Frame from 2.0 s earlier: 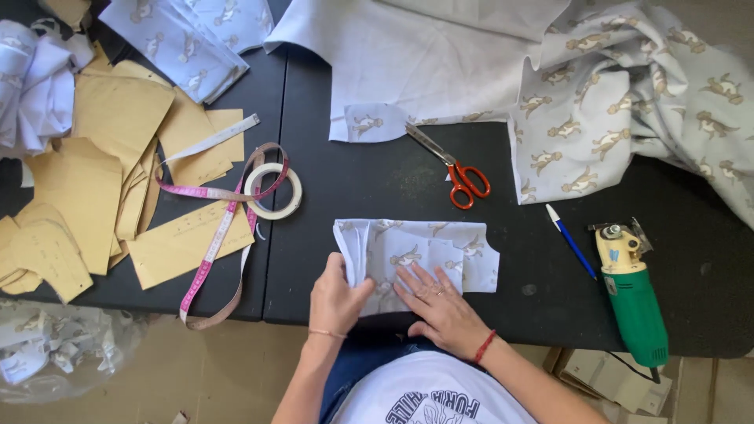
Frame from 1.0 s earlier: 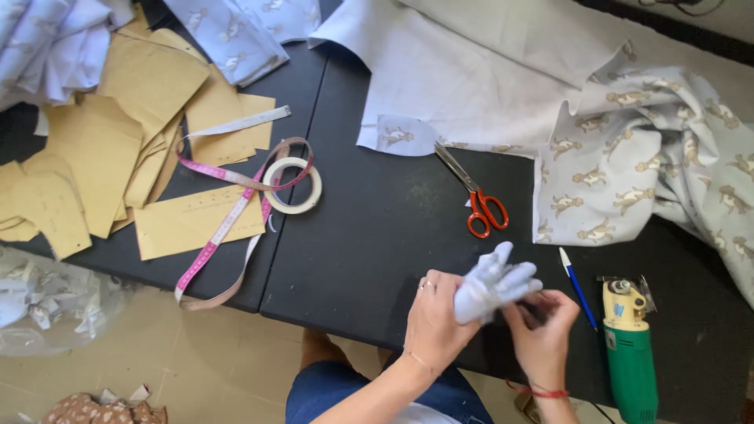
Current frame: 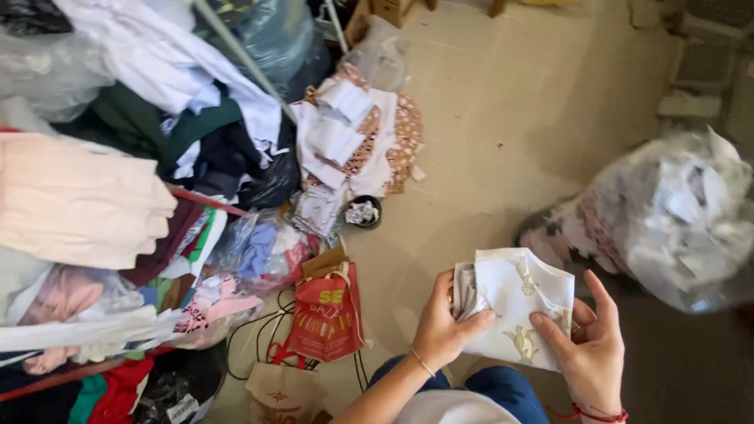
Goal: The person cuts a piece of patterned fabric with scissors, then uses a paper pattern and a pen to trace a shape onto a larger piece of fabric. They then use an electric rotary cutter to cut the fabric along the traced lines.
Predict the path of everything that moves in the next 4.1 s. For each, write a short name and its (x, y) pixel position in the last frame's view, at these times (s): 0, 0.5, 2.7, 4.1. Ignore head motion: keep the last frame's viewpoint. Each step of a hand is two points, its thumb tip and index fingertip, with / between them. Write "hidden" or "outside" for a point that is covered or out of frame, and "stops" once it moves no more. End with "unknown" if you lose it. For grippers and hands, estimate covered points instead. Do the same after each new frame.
folded stack of printed fabric pieces: (516, 309) (333, 218) hidden hidden
left hand: (491, 316)/(465, 281) (321, 228)/(292, 229) outside outside
right hand: (541, 320)/(587, 276) (346, 223)/(353, 222) outside outside

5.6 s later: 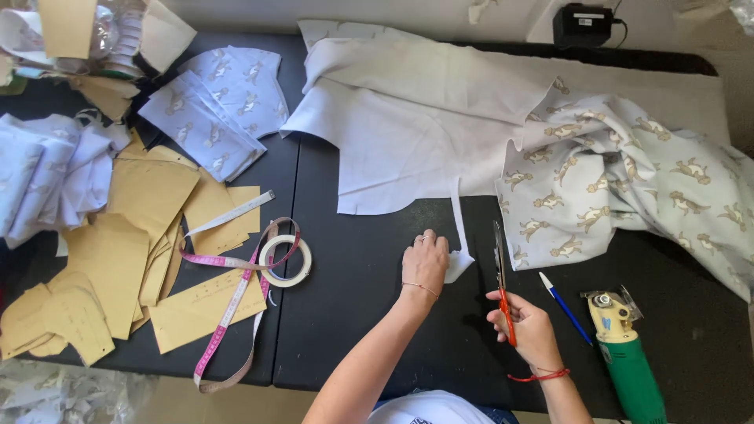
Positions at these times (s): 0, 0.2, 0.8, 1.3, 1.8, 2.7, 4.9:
red-handled scissors: (502, 290) (483, 292) (463, 242) (279, 272) (50, 396) (166, 344) (182, 330)
small fabric scrap with thin tail: (458, 259) (416, 276) (137, 395) (53, 398) (53, 398) hidden hidden
large animal-print fabric: (507, 147) (507, 147) (507, 147) (507, 147) (507, 147) (507, 147) (531, 175)
left hand: (443, 251)/(439, 251) (399, 280)/(396, 279) (114, 408)/(113, 410) (75, 418)/outside outside (162, 333)/(161, 323) (309, 200)/(312, 183)
right hand: (488, 310)/(488, 296) (474, 312)/(475, 298) (474, 243)/(479, 239) (298, 278)/(300, 272) (98, 404)/(85, 386) (288, 333)/(290, 315) unknown

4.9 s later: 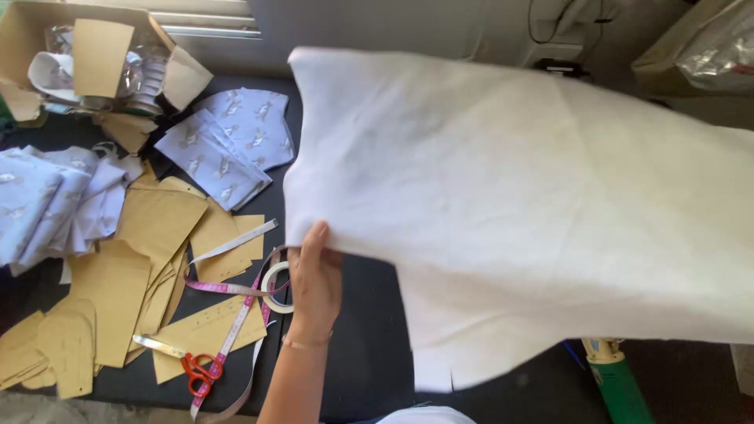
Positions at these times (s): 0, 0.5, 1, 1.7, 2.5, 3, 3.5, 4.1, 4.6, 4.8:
large animal-print fabric: (518, 206) (502, 265) (500, 219) (544, 184) stops
brown paper sleeve pattern: hidden hidden hidden hidden hidden hidden (212, 227) (427, 293) (428, 290) (428, 285)
blue and white pen: (573, 352) (573, 352) (573, 352) (573, 352) hidden hidden (498, 338) (501, 367) (514, 309) (514, 306)
left hand: (322, 226)/(324, 211) (312, 354)/(329, 365) (322, 225)/(342, 214) (439, 216)/(441, 191) (371, 315)/(358, 282) (206, 263)/(189, 251) (213, 259)/(217, 261) (380, 311)/(373, 303) (362, 301)/(348, 275) (364, 306)/(352, 278)

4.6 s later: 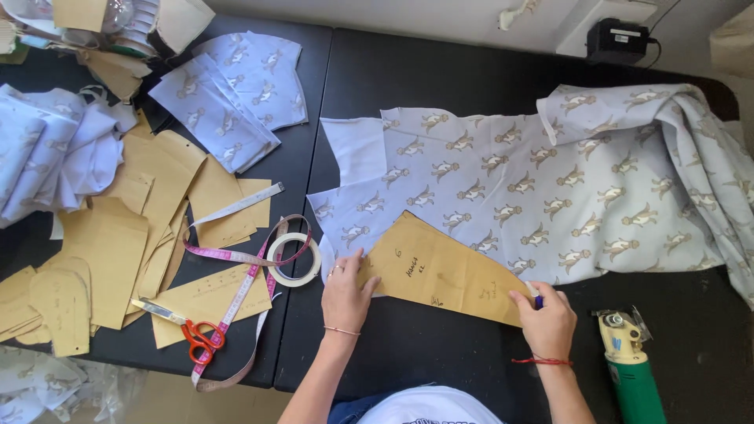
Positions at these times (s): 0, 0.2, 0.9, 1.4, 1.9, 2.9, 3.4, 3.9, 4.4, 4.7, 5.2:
brown paper sleeve pattern: (445, 271) (446, 265) (509, 230) (473, 199) (472, 196) stops
blue and white pen: (536, 297) (536, 294) (657, 240) (553, 153) (572, 163) (572, 171) (628, 182) (581, 157) (598, 252) (529, 154) (485, 117)
left hand: (375, 278)/(361, 250) (376, 283)/(366, 253) (391, 254)/(387, 251) (399, 209)/(392, 223) (400, 209)/(389, 224) (433, 216)/(436, 203) (509, 215)/(507, 177) (552, 220)/(549, 152) (545, 225)/(544, 155) (472, 185)/(465, 150) (456, 192)/(425, 128)
right hand: (512, 295)/(528, 284) (520, 288)/(536, 280) (630, 223)/(645, 224) (539, 153)/(553, 159) (545, 176)/(567, 166) (548, 183)/(562, 172) (619, 180)/(618, 182) (563, 156)/(566, 146) (581, 245)/(578, 239) (502, 156)/(506, 149) (466, 128)/(467, 123)

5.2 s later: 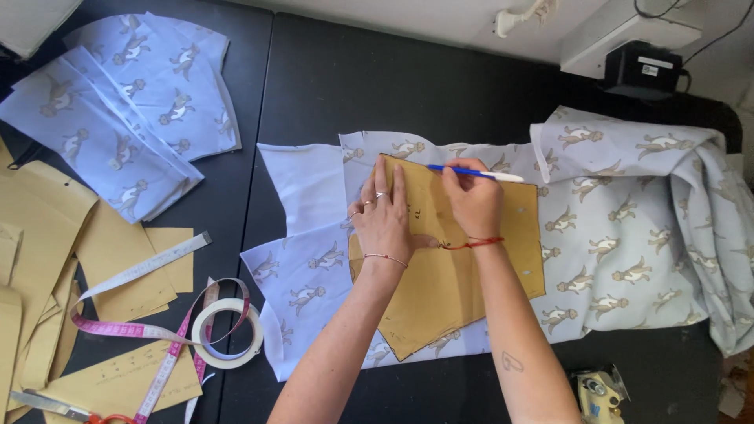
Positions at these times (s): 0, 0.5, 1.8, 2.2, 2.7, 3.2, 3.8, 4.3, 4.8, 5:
brown paper sleeve pattern: (445, 247) (445, 247) (445, 247) (445, 247) (445, 247) (445, 247) (445, 247) (453, 311) outside outside
blue and white pen: (475, 172) (570, 232) (394, 166) (430, 147) (471, 364) (507, 312) (567, 385) (555, 417) stops
left hand: (433, 248)/(397, 168) (446, 286)/(445, 268) (445, 348)/(457, 318) (441, 345)/(453, 319) (392, 348)/(436, 323) (409, 335)/(473, 292) (391, 334)/(363, 293) (431, 423)/outside outside outside
right hand: (448, 171)/(450, 164) (532, 218)/(535, 214) (367, 189)/(367, 188) (399, 155)/(399, 153) (448, 369)/(444, 364) (488, 330)/(484, 321) (552, 401)/(567, 423) outside/(605, 421) outside outside

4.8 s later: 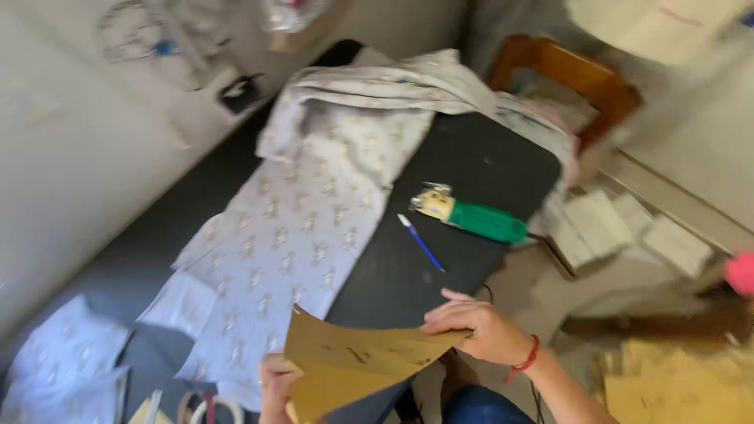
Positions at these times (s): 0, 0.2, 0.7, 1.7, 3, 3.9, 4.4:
brown paper sleeve pattern: (359, 359) (462, 338) outside hidden hidden hidden hidden
green electric rotary cutter: (469, 217) (469, 217) (469, 217) (469, 217) (421, 220) (366, 193) (321, 173)
left hand: (312, 370)/(296, 389) (376, 330)/(355, 311) (669, 407)/(673, 400) (455, 358)/(464, 346) (360, 240)/(355, 224) (361, 240)/(356, 225) (355, 238)/(351, 223)
right hand: (435, 336)/(423, 332) (563, 379)/(572, 363) outside (490, 253)/(499, 232) (400, 230)/(403, 221) (340, 207)/(350, 199) (297, 182)/(306, 183)

